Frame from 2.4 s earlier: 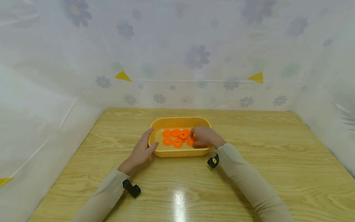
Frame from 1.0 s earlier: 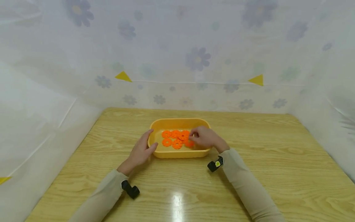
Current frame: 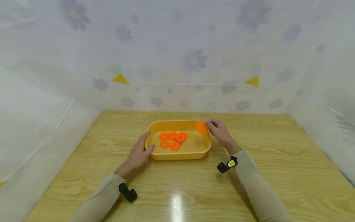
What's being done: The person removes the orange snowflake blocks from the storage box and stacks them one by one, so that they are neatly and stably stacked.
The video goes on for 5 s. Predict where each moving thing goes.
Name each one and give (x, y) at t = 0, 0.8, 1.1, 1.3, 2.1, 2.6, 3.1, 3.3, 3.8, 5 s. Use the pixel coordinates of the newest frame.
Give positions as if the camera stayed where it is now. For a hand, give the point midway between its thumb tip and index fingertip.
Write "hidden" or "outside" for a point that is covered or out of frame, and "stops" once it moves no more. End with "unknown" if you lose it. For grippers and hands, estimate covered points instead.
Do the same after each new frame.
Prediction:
orange snowflake block: (202, 127) (222, 131) (224, 133) (224, 134) (224, 139) stops
right hand: (207, 126) (228, 131) (229, 133) (229, 134) (228, 136) (229, 136) (230, 135) (230, 135) (229, 136) (214, 130)

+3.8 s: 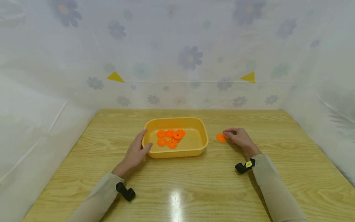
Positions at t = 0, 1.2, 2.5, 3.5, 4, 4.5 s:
right hand: (226, 133) (211, 127) (187, 122) (178, 132) (179, 135) (178, 136)

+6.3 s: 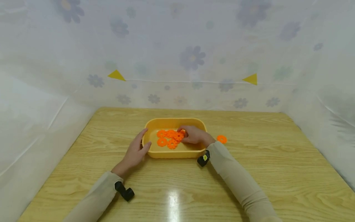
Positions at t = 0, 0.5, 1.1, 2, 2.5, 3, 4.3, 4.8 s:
orange snowflake block: (179, 136) (177, 133) (176, 127) (188, 125) (199, 122) (213, 123) (222, 138) (222, 137)
right hand: (181, 137) (179, 134) (178, 128) (189, 126) (201, 124) (215, 124) (224, 139) (225, 139)

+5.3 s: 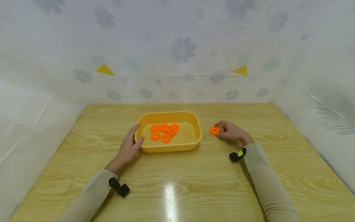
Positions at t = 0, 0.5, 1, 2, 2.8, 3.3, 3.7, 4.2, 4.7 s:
right hand: (217, 131) (217, 131) (218, 127) (204, 119) (192, 121) (188, 120) (183, 120) (177, 125) (175, 128)

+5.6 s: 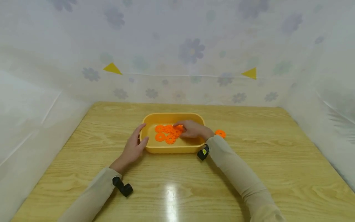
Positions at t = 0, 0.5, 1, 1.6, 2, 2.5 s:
orange snowflake block: (176, 133) (176, 133) (177, 132) (176, 128) (176, 126) (179, 125)

